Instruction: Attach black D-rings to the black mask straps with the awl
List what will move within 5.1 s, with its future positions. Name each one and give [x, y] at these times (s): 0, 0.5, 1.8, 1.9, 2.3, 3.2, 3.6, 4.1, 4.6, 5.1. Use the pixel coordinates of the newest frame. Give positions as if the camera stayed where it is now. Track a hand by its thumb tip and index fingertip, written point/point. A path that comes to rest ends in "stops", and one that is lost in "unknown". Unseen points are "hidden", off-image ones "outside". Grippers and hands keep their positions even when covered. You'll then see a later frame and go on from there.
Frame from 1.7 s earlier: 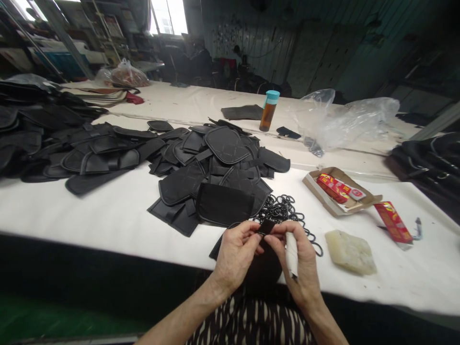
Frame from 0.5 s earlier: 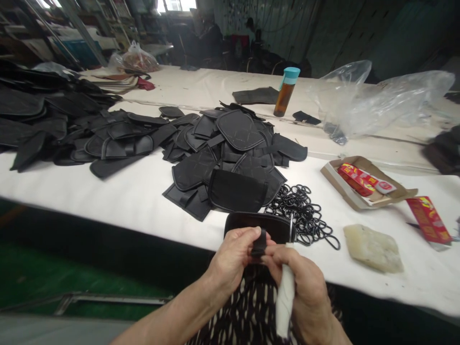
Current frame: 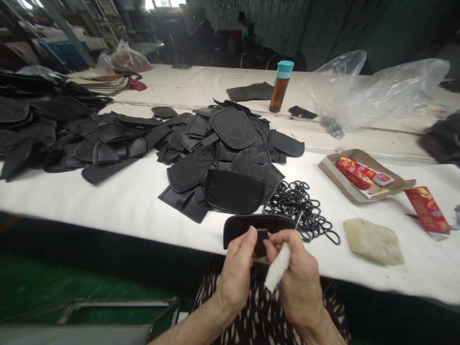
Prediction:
white-handled awl: [278, 265] [281, 265] [305, 246] [305, 245] [304, 239] outside [458, 274] outside [348, 256] [323, 249]
black mask pad with strap: [257, 228] [257, 228] [258, 229] [259, 230] [259, 227] [261, 214] [262, 214] [261, 217] [263, 222] [263, 221]
black D-ring: hidden hidden [252, 257] [253, 255] [256, 252] [263, 237] [263, 234] [263, 235] [266, 243] [265, 243]
left hand: [256, 230]/[268, 239] [268, 237]/[273, 249] [260, 233]/[261, 241] [260, 231]/[262, 240] [260, 228]/[263, 238] [260, 225]/[268, 223] [262, 224]/[269, 221] [259, 225]/[266, 224] [263, 229]/[269, 230] [264, 229]/[272, 232]
right hand: [270, 245]/[271, 250] [271, 243]/[274, 249] [283, 226]/[293, 230] [283, 225]/[295, 229] [282, 222]/[292, 225] [430, 247]/[423, 266] [410, 239]/[410, 260] [431, 254]/[430, 270] [316, 234]/[311, 245] [295, 231]/[294, 242]

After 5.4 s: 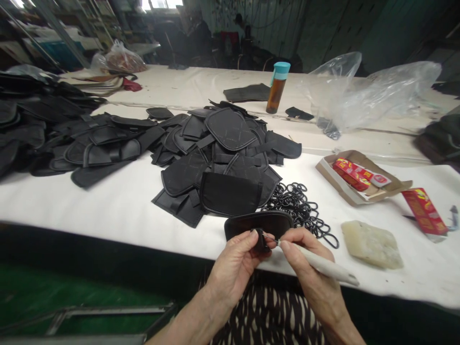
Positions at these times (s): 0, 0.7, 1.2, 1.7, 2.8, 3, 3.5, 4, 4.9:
white-handled awl: [316, 262] [358, 300] [372, 307] [392, 299] [375, 281] [389, 282] [364, 282] [356, 292] [299, 280]
black mask pad with strap: [259, 226] [258, 230] [258, 231] [185, 177] hidden hidden hidden hidden hidden
black mask pad with strap: [230, 194] [230, 194] [230, 194] [230, 194] [234, 201] [239, 224] [248, 236] [249, 242] [264, 262]
black D-ring: [261, 248] [258, 248] [257, 249] [187, 199] hidden hidden hidden hidden hidden
left hand: [259, 231]/[268, 236] [256, 230]/[262, 238] [255, 231]/[261, 238] [181, 188]/[186, 183] [214, 199]/[227, 197] [228, 251]/[245, 245] [235, 222]/[234, 217] [236, 218]/[231, 225] [261, 234]/[263, 241]
right hand: [283, 241]/[284, 249] [322, 282]/[325, 284] [336, 291]/[337, 288] [353, 276]/[348, 270] [337, 253]/[332, 251] [344, 251]/[336, 248] [325, 251]/[322, 249] [317, 257]/[316, 258] [297, 261]/[287, 260]

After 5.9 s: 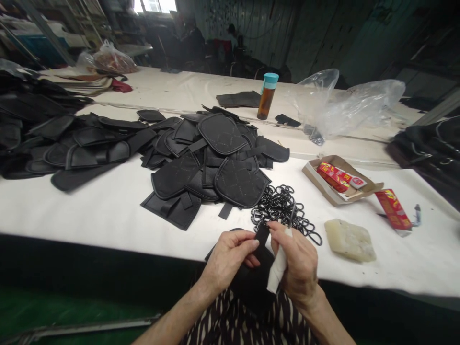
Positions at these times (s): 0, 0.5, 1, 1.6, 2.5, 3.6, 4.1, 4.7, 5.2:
white-handled awl: [280, 261] [269, 275] [287, 255] [286, 255] [263, 280] [263, 273] [285, 247] [285, 261] [284, 259]
black mask pad with strap: [250, 271] [247, 269] [254, 262] [250, 252] [240, 238] [238, 237] [240, 241] stops
black D-ring: [264, 225] [257, 239] [256, 238] hidden hidden hidden [239, 267] [235, 273] [237, 271]
left hand: [260, 240]/[265, 244] [258, 241]/[258, 232] [256, 237]/[257, 234] [242, 238]/[251, 268] [240, 240]/[252, 246] [248, 245]/[256, 255] [243, 243]/[253, 256] [241, 250]/[247, 257] [242, 248]/[249, 256]
right hand: [277, 239]/[270, 236] [267, 253]/[257, 255] [266, 236]/[272, 236] [263, 235]/[271, 237] [253, 255]/[254, 258] [252, 252]/[257, 259] [265, 231]/[274, 233] [263, 236]/[273, 241] [263, 232]/[273, 239]

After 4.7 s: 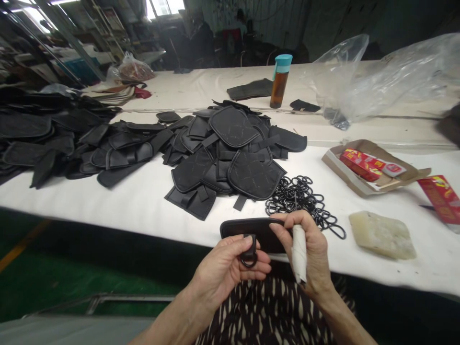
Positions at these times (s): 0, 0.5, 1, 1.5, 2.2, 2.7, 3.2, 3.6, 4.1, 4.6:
white-handled awl: [299, 251] [298, 248] [297, 246] [303, 241] outside outside outside [340, 254] [318, 249] [329, 268]
black mask pad with strap: [256, 234] [254, 231] [254, 231] [255, 230] [257, 212] [257, 213] [262, 218] stops
black D-ring: [249, 260] [250, 258] [252, 256] [253, 253] [262, 233] [261, 232] [267, 236] [264, 239] [263, 238] [260, 238]
left hand: [254, 239]/[260, 245] [255, 237]/[262, 245] [256, 236]/[261, 244] [256, 233]/[261, 240] [262, 224]/[266, 220] [262, 222]/[266, 221] [263, 225]/[269, 225] [263, 228]/[272, 229] [263, 228]/[273, 229] [260, 222]/[268, 228]
right hand: [276, 225]/[286, 231] [275, 222]/[286, 229] [275, 221]/[285, 227] [282, 222]/[294, 223] [451, 241]/[445, 257] [414, 232]/[414, 252] [416, 248]/[413, 268] [305, 231]/[304, 246] [289, 229]/[289, 244] [288, 250]/[293, 258]

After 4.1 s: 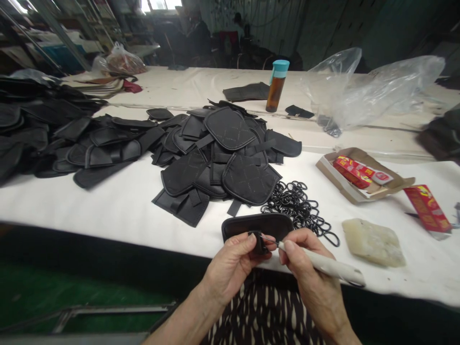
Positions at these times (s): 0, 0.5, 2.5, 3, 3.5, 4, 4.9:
white-handled awl: [318, 262] [331, 285] hidden [377, 285] [377, 280] [323, 248] [356, 255]
black mask pad with strap: [257, 229] [258, 229] [151, 112] stops
black mask pad with strap: [250, 178] [250, 178] [250, 178] [251, 179] [258, 203] [253, 207] [278, 252]
left hand: [260, 237]/[270, 239] [257, 231]/[265, 238] [226, 200]/[235, 194] [237, 199]/[248, 197] [248, 198]/[243, 209] [250, 190]/[247, 198] [273, 222]/[276, 233]
right hand: [288, 240]/[287, 255] [287, 263]/[292, 273] unknown

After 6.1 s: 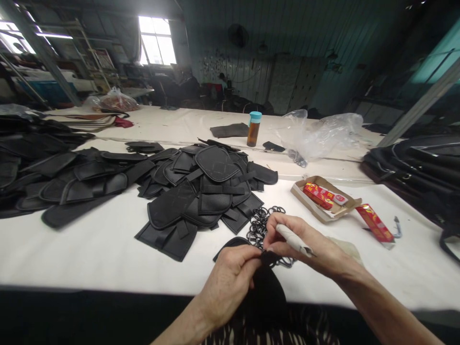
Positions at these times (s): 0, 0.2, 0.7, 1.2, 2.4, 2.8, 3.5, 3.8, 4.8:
white-handled awl: [293, 241] [291, 236] [279, 273] [283, 266] [283, 303] [267, 299] stops
black mask pad with strap: [259, 286] [261, 286] [253, 268] [250, 275] [229, 294] [240, 257] [242, 263] [241, 262] [241, 267]
black D-ring: [266, 252] [261, 252] [252, 246] [252, 253] hidden hidden hidden hidden hidden
left hand: [258, 257]/[268, 273] [260, 256]/[268, 263] [255, 245]/[261, 247] [253, 254]/[256, 257] [260, 309]/[255, 317] [248, 255]/[252, 261] [243, 265]/[255, 267] [249, 269]/[258, 270] [251, 273]/[256, 285]
right hand: [269, 247]/[274, 242] [269, 241]/[273, 239] [263, 252]/[267, 249] [259, 252]/[267, 250] [265, 312]/[274, 331] [258, 284]/[253, 300] [257, 278]/[261, 281] [257, 276]/[262, 280] [255, 279]/[262, 287]

